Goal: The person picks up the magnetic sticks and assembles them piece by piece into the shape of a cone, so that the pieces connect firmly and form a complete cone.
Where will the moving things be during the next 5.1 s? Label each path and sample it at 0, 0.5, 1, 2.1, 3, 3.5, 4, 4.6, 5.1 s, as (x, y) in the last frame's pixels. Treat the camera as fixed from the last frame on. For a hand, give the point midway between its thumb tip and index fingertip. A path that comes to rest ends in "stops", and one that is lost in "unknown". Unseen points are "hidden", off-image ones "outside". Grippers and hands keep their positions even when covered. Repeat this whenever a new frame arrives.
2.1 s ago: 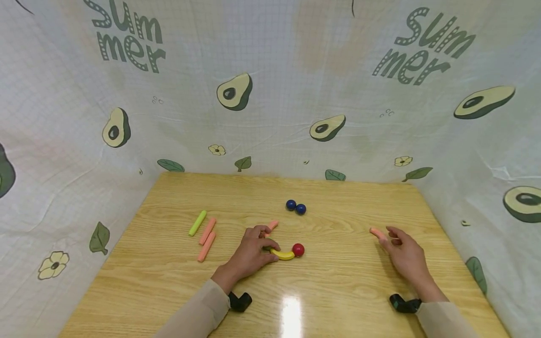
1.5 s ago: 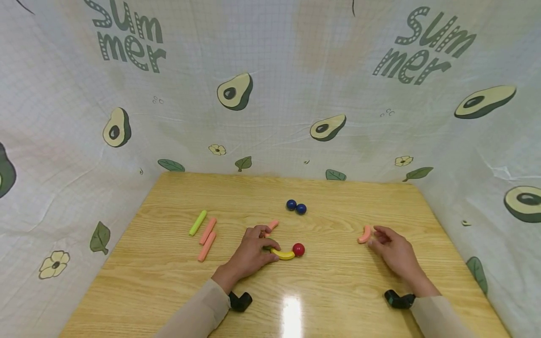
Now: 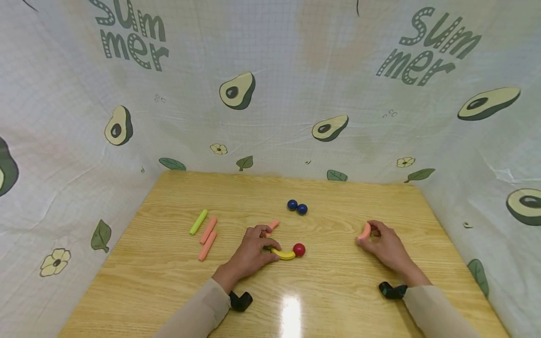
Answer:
pink curved magnetic stick: (365, 232) (338, 233) (316, 236) (308, 237) (305, 237) (303, 237) (299, 237) stops
left hand: (281, 258) (281, 258) (281, 258) (281, 258) (281, 246) (273, 236) stops
right hand: (367, 233) (338, 233) (315, 238) (307, 239) (308, 237) (305, 235) (299, 235) stops

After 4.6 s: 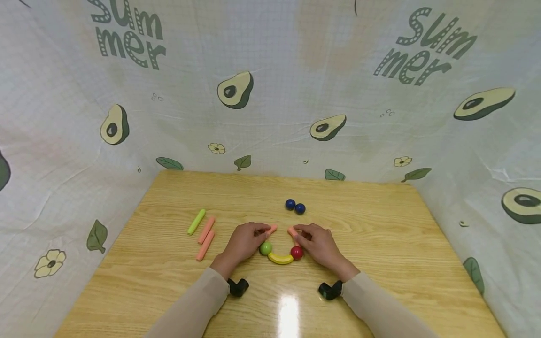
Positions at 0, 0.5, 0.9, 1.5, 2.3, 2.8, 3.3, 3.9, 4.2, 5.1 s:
blue magnetic ball: (300, 208) (300, 208) (300, 208) (300, 208) (300, 208) (300, 208) (303, 210) (304, 212) (303, 211) (283, 222)
right hand: (295, 235) (294, 236) (294, 236) (305, 222) (302, 207) (303, 209) (305, 210) (305, 213) (305, 213) (284, 226)

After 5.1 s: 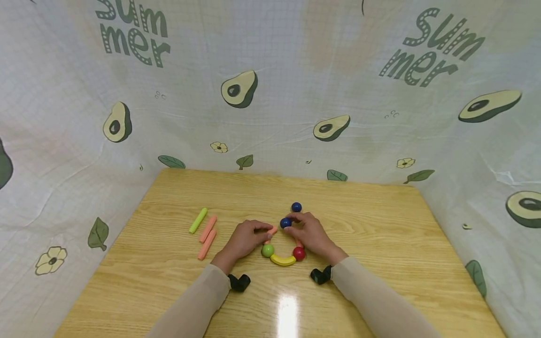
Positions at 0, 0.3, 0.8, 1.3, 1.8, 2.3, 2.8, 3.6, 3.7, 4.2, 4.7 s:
pink curved magnetic stick: (298, 238) (298, 238) (298, 238) (297, 236) (297, 236) (298, 237) (297, 237) (291, 231) stops
blue magnetic ball: (286, 223) (284, 225) (284, 228) (284, 228) (284, 228) (284, 228) (284, 227) (275, 227) stops
left hand: (274, 233) (274, 233) (274, 234) (275, 234) (275, 234) (275, 234) (271, 251) (274, 260) (274, 259) (275, 259) (258, 240)
right hand: (286, 226) (284, 229) (288, 228) (295, 236) (297, 232) (298, 232) (301, 247) stops

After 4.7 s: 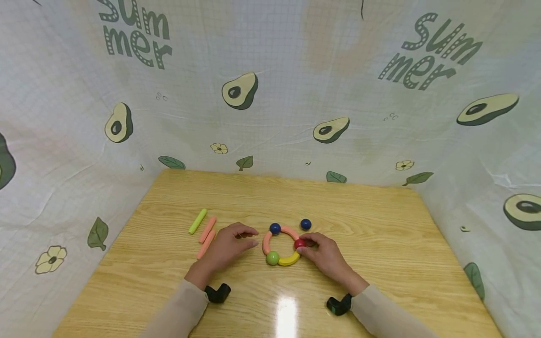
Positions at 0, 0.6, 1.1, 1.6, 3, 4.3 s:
lime green straight magnetic stick: (198, 222) (198, 222) (198, 221) (199, 220) (269, 213) (276, 218)
left hand: (257, 240) (193, 214) (195, 221) (193, 225) (269, 219) (278, 228)

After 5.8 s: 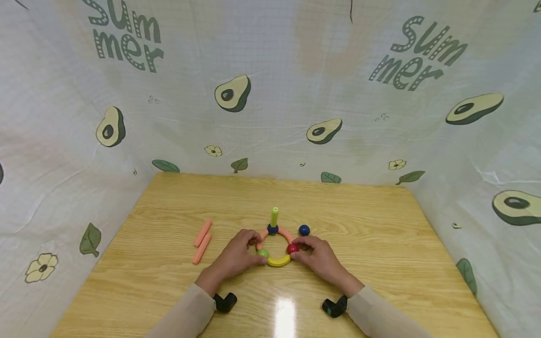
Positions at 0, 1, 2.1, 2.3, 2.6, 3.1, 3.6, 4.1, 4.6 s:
pink curved magnetic stick: (287, 234) (288, 244) (286, 252) stops
yellow curved magnetic stick: (279, 262) (263, 260) (257, 258) stops
red magnetic ball: (292, 250) (281, 259) (273, 263) stops
green magnetic ball: (263, 255) (255, 244) stops
blue magnetic ball: (272, 228) (280, 231) (282, 235) stops
lime green straight magnetic stick: (274, 217) (282, 220) (286, 224) stops
left hand: (265, 255) (257, 245) (253, 241) (254, 240) (255, 240) (241, 236) (197, 248) stops
right hand: (292, 253) (287, 257) (285, 261) stops

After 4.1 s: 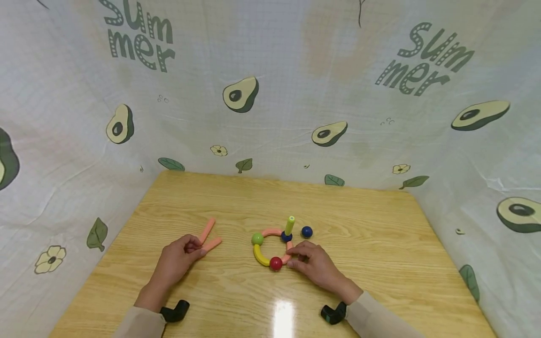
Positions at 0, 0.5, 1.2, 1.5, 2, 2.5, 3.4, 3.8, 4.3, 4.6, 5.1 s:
pink curved magnetic stick: (289, 253) (290, 252) (289, 253) (289, 252) (289, 252) (289, 252) (289, 255) (284, 261) (284, 262) (282, 261) (279, 257)
pink curved magnetic stick: (271, 231) (271, 231) (271, 231) (271, 231) (271, 231) (271, 231) (277, 232) (282, 232) stops
yellow curved magnetic stick: (260, 257) (260, 257) (260, 257) (260, 257) (260, 257) (260, 257) (261, 255) (260, 250) (260, 248) (261, 241) (262, 233)
red magnetic ball: (276, 263) (276, 263) (276, 263) (276, 263) (276, 263) (276, 263) (274, 263) (268, 261) (268, 260) (265, 257) (262, 250)
green magnetic ball: (257, 239) (257, 239) (257, 239) (257, 239) (257, 239) (258, 240) (262, 237) (266, 233) (267, 233) (268, 230) (272, 226)
lime green straight magnetic stick: (290, 225) (290, 225) (290, 225) (290, 225) (290, 225) (290, 225) (293, 228) (297, 233) stops
pink straight magnetic stick: (209, 247) (208, 246) (217, 231) (238, 229) (254, 226) (258, 227) (261, 225) (267, 221) (268, 220) (269, 218) (272, 214)
left hand: (203, 251) (203, 249) (215, 235) (239, 232) (256, 230) (262, 234) (263, 235) (266, 232) (266, 256) (267, 262) (263, 253)
right hand: (288, 263) (288, 262) (288, 262) (288, 262) (288, 262) (289, 261) (293, 239) (292, 248) stops

